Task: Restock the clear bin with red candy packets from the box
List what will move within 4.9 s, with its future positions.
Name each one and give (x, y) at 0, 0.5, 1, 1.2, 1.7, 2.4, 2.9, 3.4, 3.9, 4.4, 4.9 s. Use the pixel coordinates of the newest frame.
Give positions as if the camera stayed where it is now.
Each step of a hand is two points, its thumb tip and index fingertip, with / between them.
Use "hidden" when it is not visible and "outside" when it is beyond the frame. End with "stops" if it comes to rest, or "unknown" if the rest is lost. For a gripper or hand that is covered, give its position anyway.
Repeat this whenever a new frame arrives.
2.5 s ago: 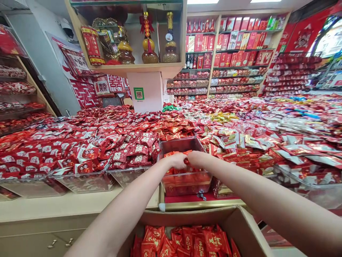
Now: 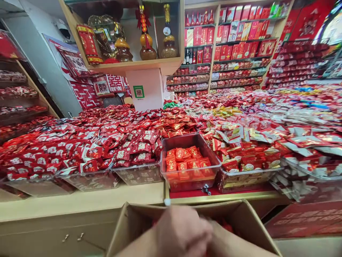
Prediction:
bunch of red candy packets: hidden hidden hidden hidden (176, 243) (178, 241) (173, 234) (176, 197) (185, 207) (186, 217) (166, 229)
red candy packet: hidden hidden hidden hidden (202, 206) (188, 218) (197, 203) hidden hidden hidden hidden
left hand: (206, 235)/(210, 234) (176, 250)/(175, 242) (203, 232)/(201, 229) (199, 235)/(197, 238) (183, 212)/(190, 221) (184, 215)/(194, 214) (176, 209)/(185, 206) (173, 211)/(180, 197) (184, 220)/(188, 229) (188, 238)/(192, 242) (167, 205)/(176, 208)

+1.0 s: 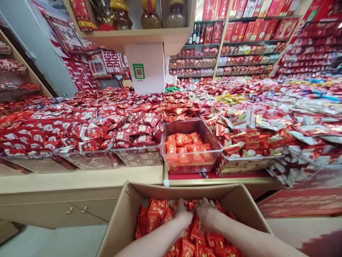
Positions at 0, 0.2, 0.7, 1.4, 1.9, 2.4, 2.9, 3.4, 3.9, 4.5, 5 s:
bunch of red candy packets: hidden hidden (173, 217) (175, 215) (170, 209) (174, 177) (183, 187) (183, 195) (164, 205) (175, 201) (153, 191)
red candy packet: hidden hidden (199, 186) (185, 196) (195, 183) hidden hidden hidden hidden hidden hidden
left hand: (196, 209)/(194, 207) (192, 211)/(190, 213) (181, 191)/(187, 199) (182, 193)/(191, 193) (174, 188)/(183, 186) (171, 189)/(178, 178) (181, 198)/(184, 205) (184, 213)/(187, 217) (165, 184)/(173, 187) (174, 189)/(171, 190) (158, 180)/(156, 163)
right hand: (204, 234)/(197, 211) (201, 237)/(195, 218) (201, 194)/(194, 179) (187, 211)/(180, 196) (193, 193)/(187, 179) (174, 182)/(173, 176) (181, 189)/(182, 186) (183, 204)/(180, 195) unknown

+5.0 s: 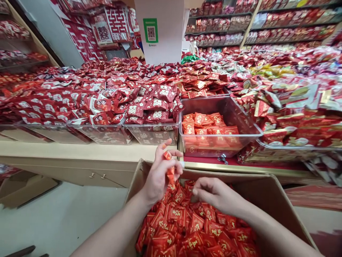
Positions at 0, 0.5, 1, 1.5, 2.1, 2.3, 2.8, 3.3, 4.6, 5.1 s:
bunch of red candy packets: (170, 171) (164, 171) (182, 179) (179, 172) (171, 170) (173, 168) (175, 169) (176, 172) (167, 174) (178, 147)
red candy packet: hidden hidden (196, 182) (194, 178) (220, 128) (207, 104) hidden hidden hidden hidden
left hand: (177, 161)/(173, 142) (165, 155)/(177, 145) (199, 195)/(196, 167) (193, 172)/(186, 153) (179, 158)/(178, 151) (184, 163)/(183, 156) (187, 166)/(185, 160) (187, 169)/(186, 162) (165, 155)/(166, 148) (156, 148)/(167, 143)
right hand: (193, 195)/(192, 199) (176, 198)/(176, 192) (195, 180)/(195, 176) (199, 176)/(201, 166) (221, 138)/(225, 137) (211, 105)/(211, 104) (209, 112)/(206, 113) (196, 127)/(195, 117) (178, 183)/(182, 182) (192, 160)/(192, 165)

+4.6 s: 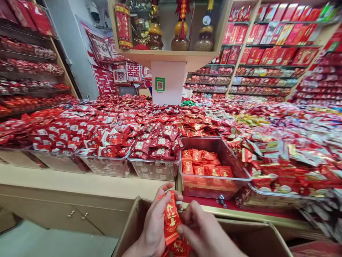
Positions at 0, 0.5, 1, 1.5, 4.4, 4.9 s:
bunch of red candy packets: (171, 218) (184, 189) hidden hidden hidden hidden
left hand: (171, 195)/(171, 187) (163, 188)/(173, 182) (188, 208)/(195, 219) (190, 209)/(194, 219) unknown
right hand: (182, 231)/(187, 230) (198, 204)/(197, 210) (211, 153)/(213, 157) (194, 164)/(196, 157) (198, 164)/(193, 152) (205, 168)/(197, 160)

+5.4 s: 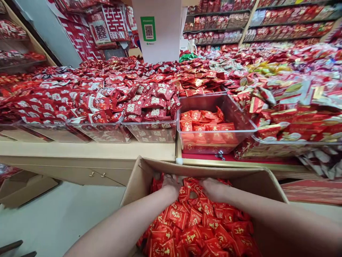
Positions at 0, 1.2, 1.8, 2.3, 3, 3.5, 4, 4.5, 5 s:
red candy packet: hidden hidden (197, 164) (196, 165) (196, 115) (196, 124) hidden hidden hidden
bunch of red candy packets: hidden (182, 173) (183, 165) (181, 165) (175, 169) (174, 169) (174, 169) (174, 163) (184, 165)
left hand: (179, 191)/(179, 185) (186, 178)/(192, 173) (198, 172)/(192, 155) (194, 168)/(188, 150) (180, 155)/(177, 146) (179, 154)/(178, 148) (177, 155)/(178, 148) (170, 154)/(166, 141) (182, 162)/(180, 146)
right hand: (203, 191)/(202, 191) (194, 185)/(194, 190) (201, 156)/(199, 151) (199, 159)/(199, 166) (199, 120)/(199, 119) (195, 125)/(196, 122) (199, 128)/(200, 125) (180, 156)/(181, 152) (187, 158)/(191, 165)

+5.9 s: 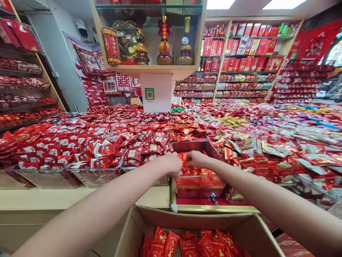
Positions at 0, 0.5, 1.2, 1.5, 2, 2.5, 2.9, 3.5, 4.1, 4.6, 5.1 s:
left hand: (183, 175)/(178, 176) (188, 175)/(185, 173) (191, 175)/(193, 170) (192, 174)/(190, 171) (191, 173)/(189, 169) (195, 171)/(192, 168) (196, 175)/(192, 171) (194, 174)/(191, 169) (192, 175)/(191, 168) (194, 173)/(191, 167) (193, 175)/(192, 166)
right hand: (189, 165)/(187, 162) (198, 172)/(196, 167) (198, 174)/(195, 167) (198, 176)/(196, 167) (200, 176)/(197, 167) (200, 174)/(197, 168) (199, 175)/(195, 165) (199, 175)/(196, 167) (202, 167)/(202, 165) (205, 175)/(201, 168) (206, 171)/(204, 168)

